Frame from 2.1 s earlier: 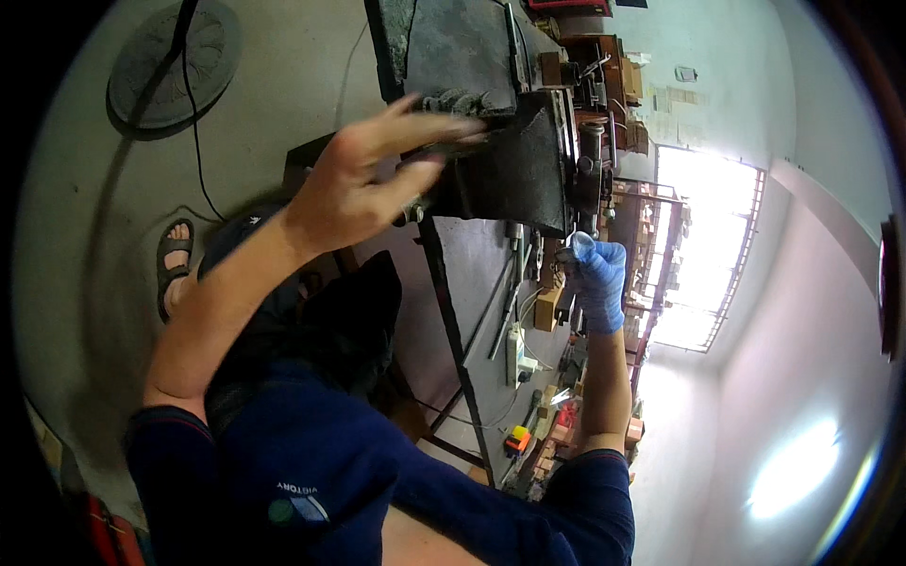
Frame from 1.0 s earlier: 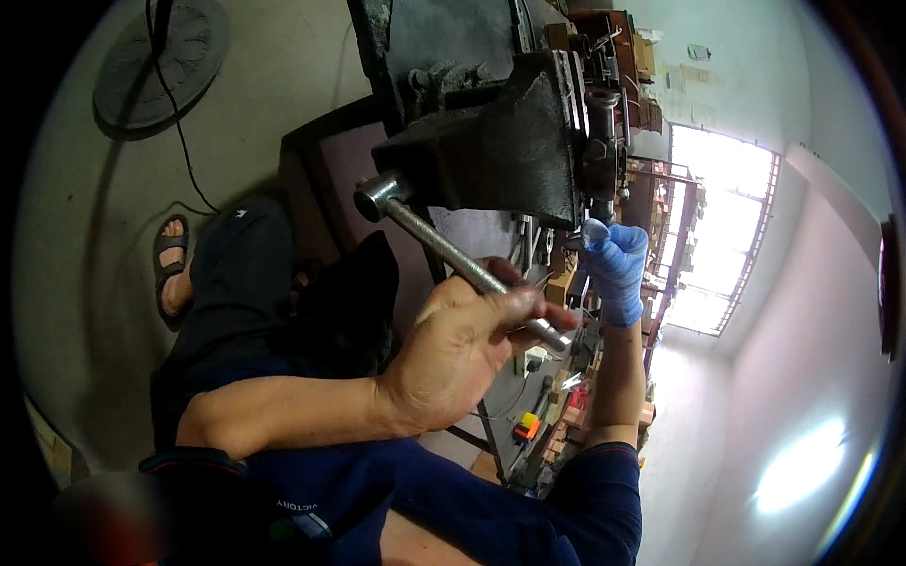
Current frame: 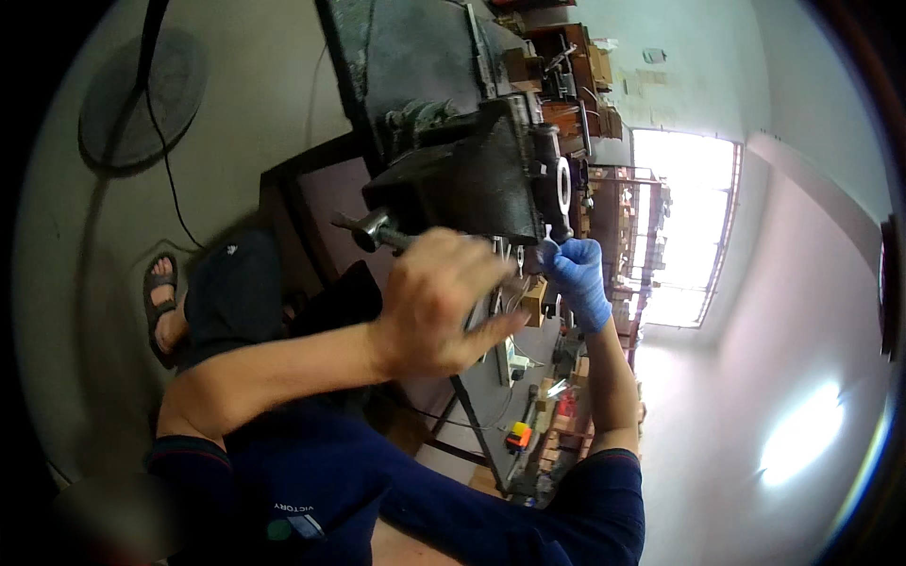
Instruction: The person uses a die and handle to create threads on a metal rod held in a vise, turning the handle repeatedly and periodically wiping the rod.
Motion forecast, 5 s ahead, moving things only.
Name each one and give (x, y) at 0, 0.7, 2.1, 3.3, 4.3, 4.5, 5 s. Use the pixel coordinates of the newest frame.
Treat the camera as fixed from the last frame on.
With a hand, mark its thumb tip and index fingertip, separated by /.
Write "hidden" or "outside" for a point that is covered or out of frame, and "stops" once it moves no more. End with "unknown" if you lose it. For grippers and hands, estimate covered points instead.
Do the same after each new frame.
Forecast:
steel vise handle bar: (398, 239) (325, 243) (375, 274) (317, 246) (316, 240) (319, 242) (306, 221)
ratchet die holder with long handle: (558, 209) (540, 211) (547, 221) (513, 198) (557, 258) (526, 208) (509, 183)
small white cap: (546, 252) (523, 239) (530, 253) hidden hidden hidden hidden
left hand: (513, 315)/(511, 267) (363, 261)/(365, 251) (370, 309)/(367, 308) (338, 251)/(344, 254) (336, 249)/(342, 258) (338, 253)/(343, 259) (323, 245)/(329, 252)
right hand: (543, 250)/(544, 271) (525, 244)/(519, 254) (534, 263)/(528, 259) (601, 268)/(586, 257) (596, 366)/(574, 355) (608, 294)/(599, 284) (603, 240)/(596, 230)

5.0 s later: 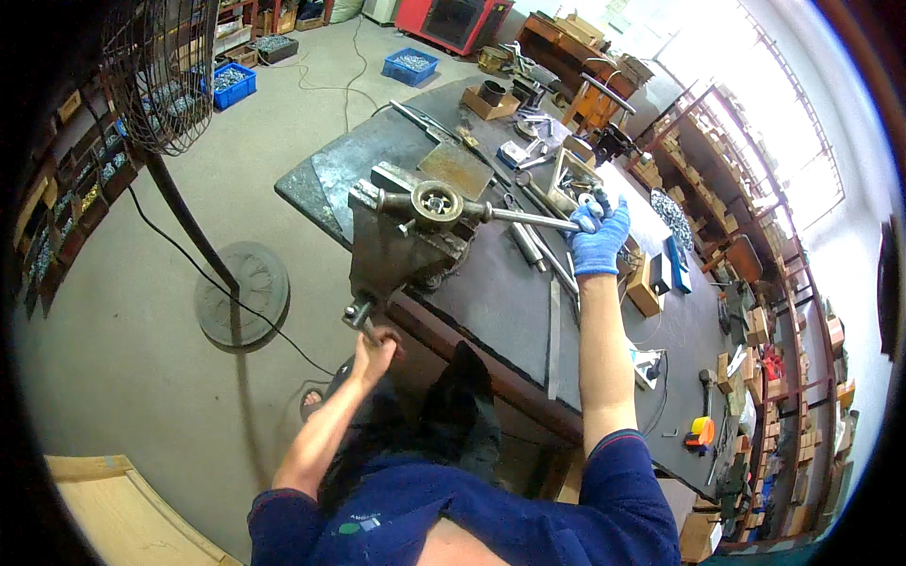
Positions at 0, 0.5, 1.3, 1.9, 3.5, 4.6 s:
ratchet die holder with long handle: (493, 214) (496, 222) (402, 208) (482, 229) (493, 251) (451, 174)
left hand: (391, 340)/(398, 344) (376, 340)/(371, 342) (374, 336)/(374, 336) (371, 338)/(373, 335) (381, 349)/(380, 345) (318, 359)/(317, 357)
right hand: (620, 194)/(600, 191) (616, 189)/(598, 190) (269, 180)/(304, 176) (561, 269)/(553, 237) (479, 314)/(488, 275) (456, 143)/(440, 143)

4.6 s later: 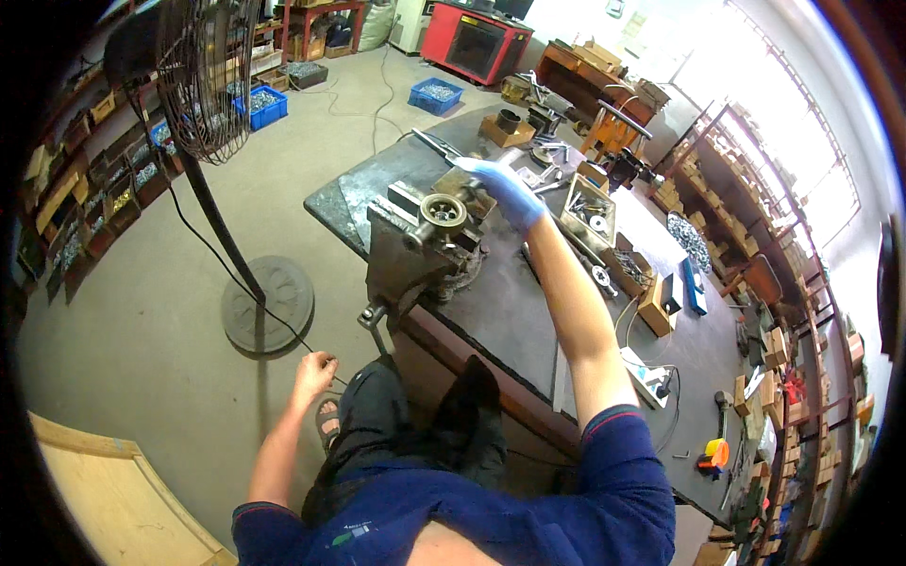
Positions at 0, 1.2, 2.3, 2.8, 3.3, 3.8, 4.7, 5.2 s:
ratchet die holder with long handle: (464, 192) (425, 187) (362, 206) (493, 222) (430, 179) (488, 272) (484, 301) (490, 310)
left hand: (337, 363)/(336, 361) (382, 360)/(379, 348) (333, 359)/(331, 350) (335, 320)/(332, 310) (318, 339)/(317, 330) (326, 338)/(326, 328) (440, 226)/(430, 209) (439, 226)/(435, 209)
right hand: (468, 164)/(454, 164) (372, 191)/(382, 181) (337, 266)/(351, 227) (545, 217)/(523, 195) (381, 153)/(398, 163) (443, 319)/(454, 282) (487, 340)/(511, 336) (472, 341)/(488, 325)

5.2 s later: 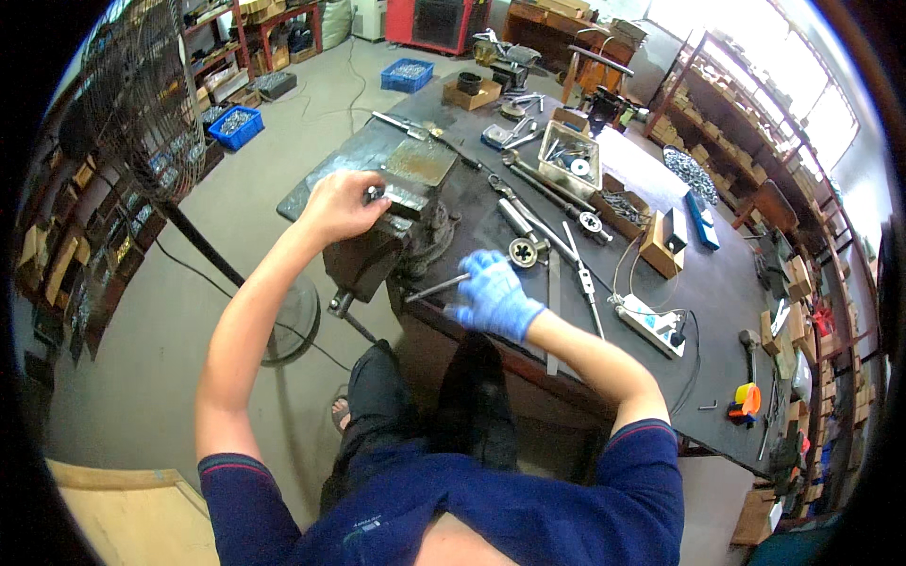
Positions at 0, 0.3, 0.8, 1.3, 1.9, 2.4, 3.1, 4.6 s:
steel vise handle bar: (361, 328) (368, 326) (381, 347) hidden hidden hidden hidden hidden
small threaded metal rod: (374, 192) (384, 188) (386, 209) (369, 208) (346, 207) (142, 294) hidden (130, 102)
small white cap: hidden hidden hidden hidden hidden (142, 349) hidden (133, 107)
left hand: (385, 201)/(379, 186) (395, 196)/(392, 183) (382, 227)/(383, 212) (380, 236)/(385, 223) (345, 201)/(347, 219) (150, 289)/(161, 298) unknown
right hand: (450, 312)/(467, 292) (373, 349)/(381, 319) (389, 382)/(401, 378) (239, 338)/(262, 325) (345, 367)/(360, 362) (130, 344)/(148, 330) unknown

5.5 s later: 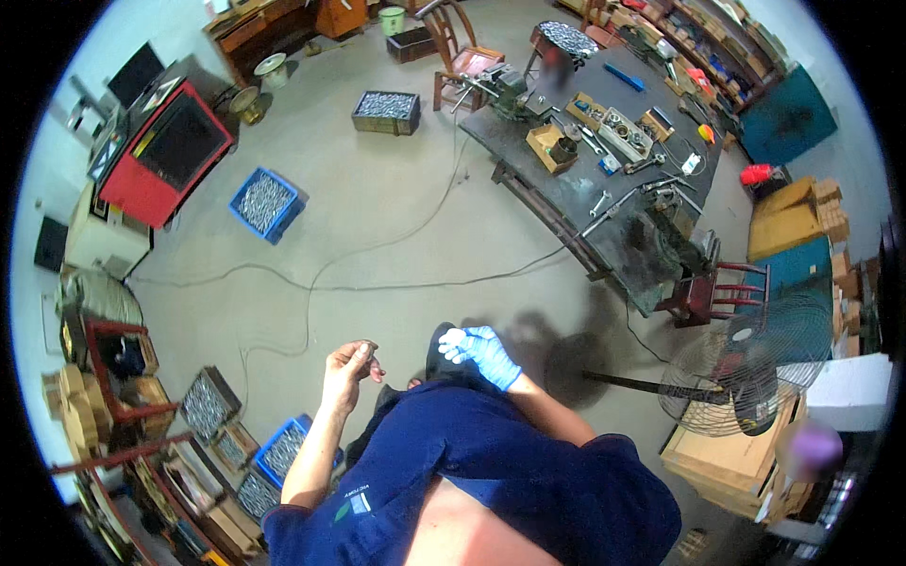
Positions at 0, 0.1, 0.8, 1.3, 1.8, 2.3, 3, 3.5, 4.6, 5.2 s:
small threaded metal rod: (369, 350) (364, 306) (322, 123) (359, 40) (421, 24) (473, 28) (532, 18) (520, 17) (519, 35) (544, 30)
small white cap: (450, 344) (438, 316) hidden hidden hidden hidden hidden hidden hidden hidden
long metal wrench tool with dark grip: hidden hidden (482, 72) (472, 96) (451, 74) (515, 65) outside outside (472, 73) (464, 89)
left hand: (365, 347)/(374, 349) (361, 308)/(369, 308) (320, 118)/(322, 123) (360, 38)/(363, 43) (422, 22)/(420, 27) (471, 26)/(476, 30) (538, 16)/(532, 22) (514, 17)/(524, 17) (521, 31)/(520, 39) (546, 27)/(545, 32)
right hand: (449, 339)/(442, 342) (433, 312)/(430, 315) (430, 91)/(434, 96) (465, 98)/(472, 108) (477, 108)/(464, 101) (509, 91)/(498, 91) (491, 7)/(493, 15) (488, 11)/(489, 19) (466, 100)/(461, 100) (455, 108)/(454, 116)

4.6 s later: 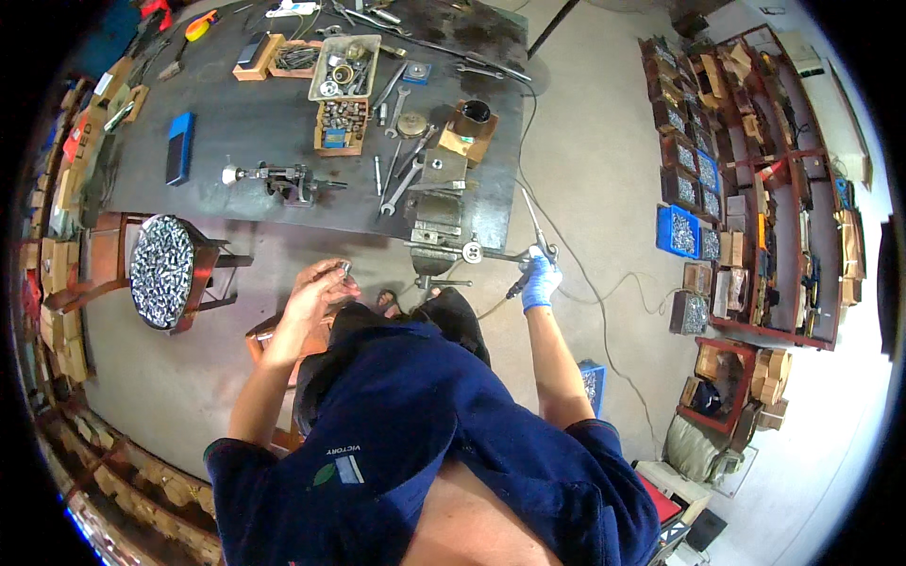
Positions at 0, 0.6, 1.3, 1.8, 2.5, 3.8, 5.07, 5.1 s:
small threaded metal rod: (345, 269) (258, 257) (238, 182) (244, 184) stops
long metal wrench tool with dark grip: (542, 249) (518, 262) (464, 232) hidden hidden hidden hidden hidden
small hand-cranked machine spindle with chuck: (282, 178) (282, 178) (282, 178) (294, 183) (273, 176) (250, 171) (300, 192) (300, 190)
left hand: (341, 270)/(347, 265) (248, 258)/(253, 255) (233, 183)/(238, 182) (243, 180)/(246, 182) (241, 175)/(242, 182) (242, 188)/(245, 182) (243, 180)/(243, 189) (244, 180)/(243, 191)
right hand: (534, 246)/(536, 252) (509, 266)/(519, 260) (365, 224)/(380, 206) (363, 217)/(369, 213) (347, 196)/(345, 202) (347, 210)/(364, 203) (378, 209)/(379, 204) (381, 202)/(384, 197)

